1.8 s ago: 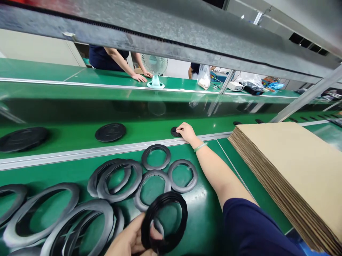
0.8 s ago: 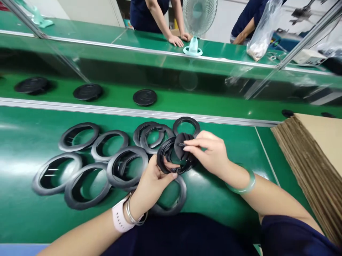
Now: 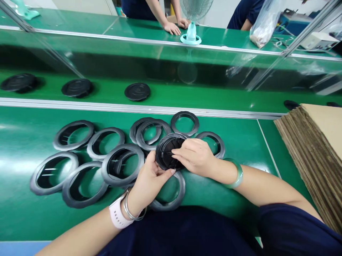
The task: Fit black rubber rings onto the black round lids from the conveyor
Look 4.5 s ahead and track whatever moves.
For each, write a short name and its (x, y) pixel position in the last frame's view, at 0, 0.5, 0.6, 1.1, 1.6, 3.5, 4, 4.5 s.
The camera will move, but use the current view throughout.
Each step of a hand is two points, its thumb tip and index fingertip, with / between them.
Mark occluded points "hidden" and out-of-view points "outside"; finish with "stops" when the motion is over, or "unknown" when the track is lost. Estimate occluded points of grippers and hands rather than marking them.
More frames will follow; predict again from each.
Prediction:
black rubber ring: (172, 152) (172, 154) (171, 154) (172, 155) (172, 155) (200, 103) (209, 96) (207, 96)
black round lid: (173, 153) (173, 154) (173, 154) (172, 156) (173, 157) (200, 101) (209, 96) (207, 95)
black rubber ring: (166, 190) (166, 190) (166, 190) (166, 190) (166, 190) (166, 190) (177, 190) (188, 189)
left hand: (175, 169)/(167, 154) (175, 169)/(166, 154) (175, 170)/(165, 154) (174, 170)/(165, 153) (176, 170)/(161, 153) (177, 177)/(170, 172) unknown
right hand: (176, 155)/(174, 153) (176, 157)/(175, 155) (175, 158)/(174, 156) (176, 157)/(168, 149) (179, 144)/(176, 135) (198, 112)/(201, 106) (207, 108)/(209, 100) (212, 104)/(213, 99)

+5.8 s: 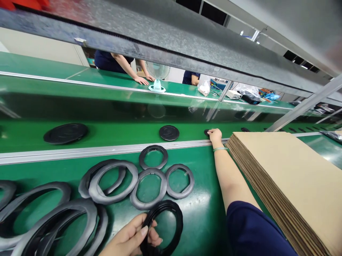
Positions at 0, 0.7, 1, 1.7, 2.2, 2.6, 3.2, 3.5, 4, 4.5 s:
black rubber ring: (162, 229) (157, 213) (155, 213) (155, 214) (156, 215) (155, 215) (156, 215) (155, 214) stops
black round lid: (208, 132) (161, 199) (151, 218) (151, 217) (152, 217) (151, 218) (152, 218) (148, 219) (150, 218) (152, 218)
left hand: (149, 225)/(154, 225) (155, 240)/(149, 218) (156, 240)/(149, 213) (157, 239)/(149, 215) (156, 241)/(149, 216) (156, 240)/(149, 215) (157, 240)/(149, 213) (155, 238)/(148, 212) (155, 239)/(149, 213) (153, 232)/(144, 212)
right hand: (207, 131)/(209, 132) (171, 186)/(169, 185) (160, 216)/(156, 213) (160, 218)/(155, 216) (160, 220)/(152, 211) (162, 218)/(149, 212) (160, 220)/(149, 211) (159, 218)/(149, 211) (160, 217)/(149, 210) (164, 209)/(161, 186)

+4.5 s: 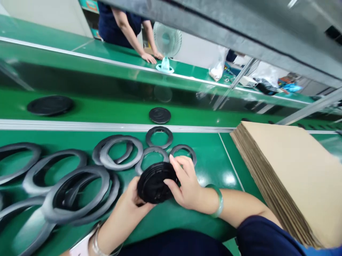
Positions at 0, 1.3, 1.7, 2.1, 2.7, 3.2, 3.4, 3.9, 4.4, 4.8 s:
black rubber ring: (158, 183) (158, 192) (158, 194) (159, 195) (191, 114) (197, 112) (203, 111) (202, 109) (198, 109) (198, 109)
black round lid: (158, 184) (159, 193) (159, 195) (159, 195) (191, 113) (197, 111) (203, 110) (202, 109) (198, 109) (198, 109)
black rubber ring: (152, 161) (152, 161) (152, 161) (152, 161) (152, 161) (152, 184) (158, 193) (160, 186) (165, 190) (166, 190)
grey-black rubber ring: (121, 152) (121, 152) (121, 152) (121, 152) (121, 152) (130, 156) stops
left hand: (158, 197)/(150, 181) (155, 190)/(151, 178) (156, 191)/(154, 179) (151, 193)/(151, 179) (153, 198)/(160, 186) (156, 202)/(162, 194) (155, 197)/(160, 199) (157, 200)/(158, 183) (158, 200)/(162, 187) (158, 202)/(163, 188)
right hand: (168, 180)/(167, 161) (157, 200)/(159, 178) (157, 198)/(160, 179) (170, 192)/(164, 183) (202, 122)/(202, 118) (205, 121)/(205, 119) (205, 121)/(205, 118) (202, 124)/(204, 117) stops

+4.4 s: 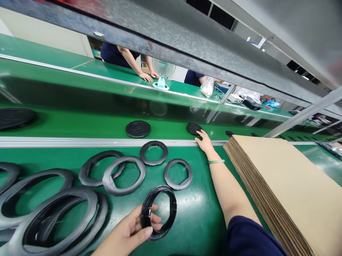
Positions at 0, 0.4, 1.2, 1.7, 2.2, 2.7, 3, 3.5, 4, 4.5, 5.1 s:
black rubber ring: (159, 213) (160, 214) (160, 215) (158, 211) (158, 213) (158, 214) (158, 214) (158, 214) (154, 209) (155, 205) (152, 202)
black round lid: (229, 134) (229, 134) (229, 134) (229, 134) (229, 134) (229, 134) (229, 134) (229, 134) (220, 133) (212, 134) (155, 185)
left hand: (152, 226)/(156, 209) (151, 229)/(156, 211) (153, 231)/(157, 213) (153, 227)/(153, 207) (154, 228)/(154, 205) (154, 230)/(154, 205) (154, 230)/(154, 205) (153, 230)/(153, 205) (148, 227)/(148, 196) (152, 222)/(151, 201) (150, 219)/(151, 196)
right hand: (196, 139)/(197, 131) (196, 139)/(196, 131) (195, 139)/(194, 131) (197, 137)/(195, 131) (197, 136)/(196, 132) (198, 136)/(196, 132) (198, 136)/(196, 133) (202, 135)/(201, 131) (216, 131)/(220, 129) (213, 132)/(215, 133) (178, 156)/(177, 156)

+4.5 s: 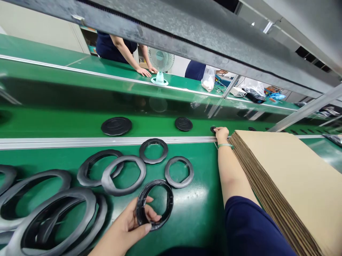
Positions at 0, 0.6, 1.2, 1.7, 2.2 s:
black rubber ring: (155, 205) (152, 202) (149, 197) stops
black round lid: (214, 129) (163, 167) (143, 196) (143, 202) (146, 201)
left hand: (152, 222)/(151, 200) (150, 219)/(151, 195) (151, 214)/(149, 191) (152, 217)/(146, 192) (153, 217)/(146, 195)
right hand: (214, 127)/(216, 129) (178, 154)/(177, 154) (159, 192)/(154, 190) (156, 201)/(150, 200) (155, 202)/(152, 198)

